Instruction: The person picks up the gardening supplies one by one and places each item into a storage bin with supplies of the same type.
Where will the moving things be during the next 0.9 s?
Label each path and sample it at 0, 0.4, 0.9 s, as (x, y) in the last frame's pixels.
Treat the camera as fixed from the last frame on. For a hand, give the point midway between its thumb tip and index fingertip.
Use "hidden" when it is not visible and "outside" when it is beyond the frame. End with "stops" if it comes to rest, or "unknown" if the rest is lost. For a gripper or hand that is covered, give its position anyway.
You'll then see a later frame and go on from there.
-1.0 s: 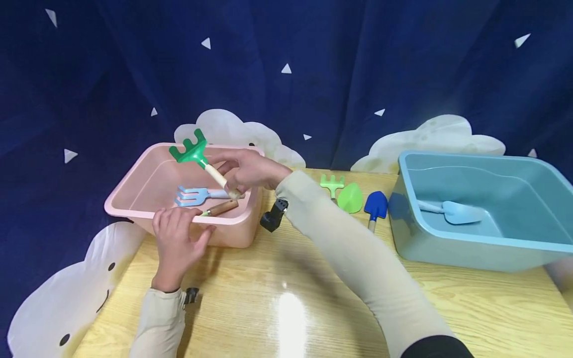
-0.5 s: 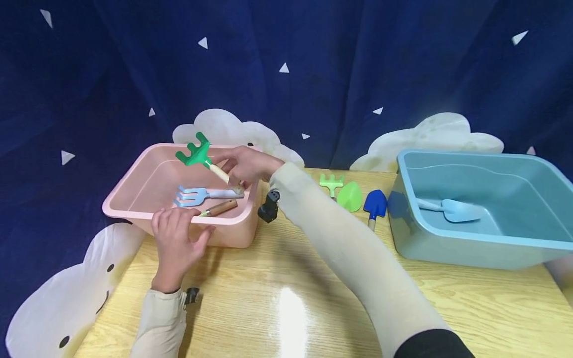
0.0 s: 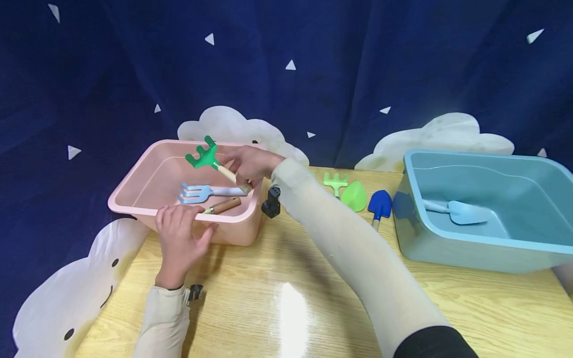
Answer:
dark green rake with wooden handle: (219, 167) (217, 170) (221, 191)
right hand: (233, 174) (231, 176) (234, 162)

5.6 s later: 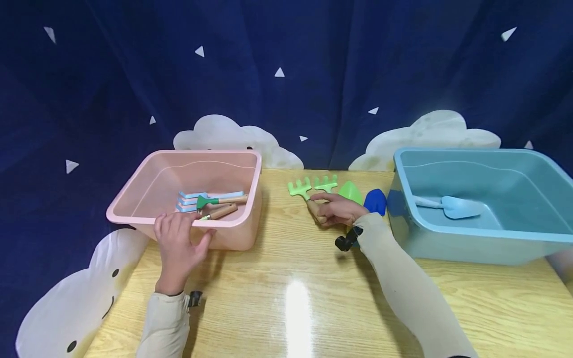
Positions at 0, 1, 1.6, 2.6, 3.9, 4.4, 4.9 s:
light green rake with pale wooden handle: (308, 200) (306, 202) (305, 204) (302, 191) (292, 188) (287, 187) (271, 171)
right hand: (318, 207) (316, 211) (316, 213) (313, 202) (306, 204) (301, 203) (289, 187)

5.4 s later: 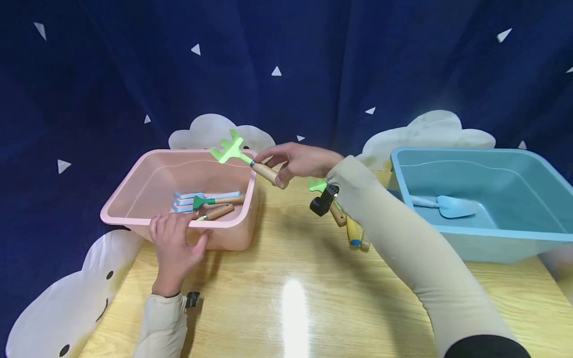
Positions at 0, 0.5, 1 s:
light green rake with pale wooden handle: (250, 162) (226, 163) (215, 167)
right hand: (271, 173) (243, 172) (232, 176)

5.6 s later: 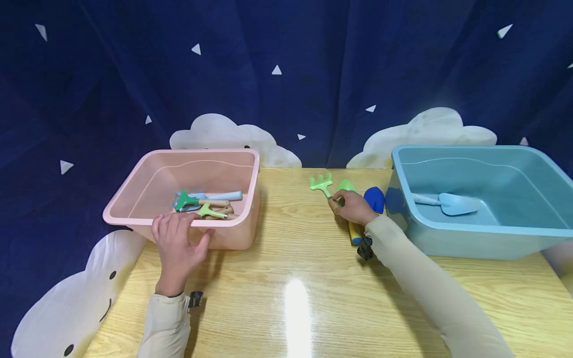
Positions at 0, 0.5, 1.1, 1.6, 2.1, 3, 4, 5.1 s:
light green rake with brown wooden handle: (329, 197) (329, 197) (328, 197) (326, 197) (325, 197) (324, 201) (321, 200) (314, 176)
right hand: (336, 204) (333, 203) (331, 201) (333, 201) (331, 203) (331, 207) (330, 207) (323, 187)

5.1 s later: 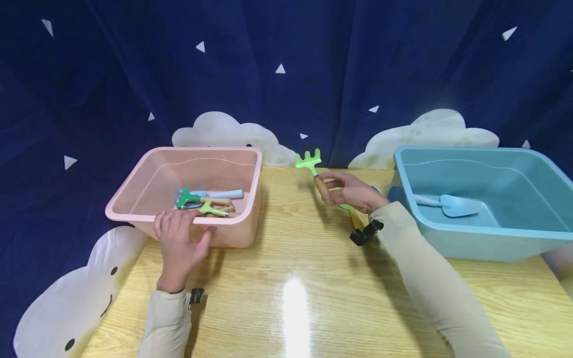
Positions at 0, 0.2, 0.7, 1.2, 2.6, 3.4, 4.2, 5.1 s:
light green rake with brown wooden handle: (316, 175) (310, 169) (299, 152) (288, 149) (237, 164) (223, 161) (218, 165) (224, 210)
right hand: (324, 187) (321, 181) (311, 165) (300, 164) (252, 177) (237, 172) (232, 176) (244, 163)

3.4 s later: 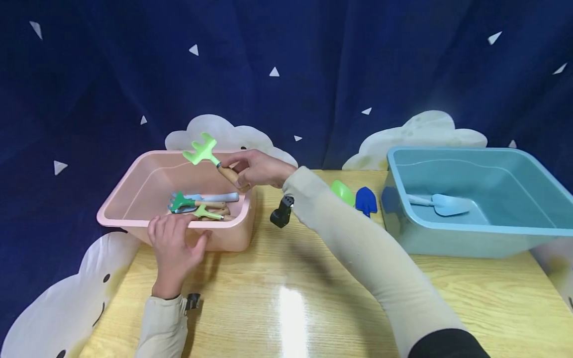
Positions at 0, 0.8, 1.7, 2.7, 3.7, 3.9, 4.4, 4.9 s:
light green rake with brown wooden handle: (218, 164) (213, 168) (220, 214) stops
left hand: (204, 224) (203, 224) (203, 224) (203, 224) (204, 223) (206, 224) (243, 211) (285, 208)
right hand: (232, 175) (227, 179) (239, 166) (297, 187) (303, 211) (307, 210) (322, 206) (352, 206)

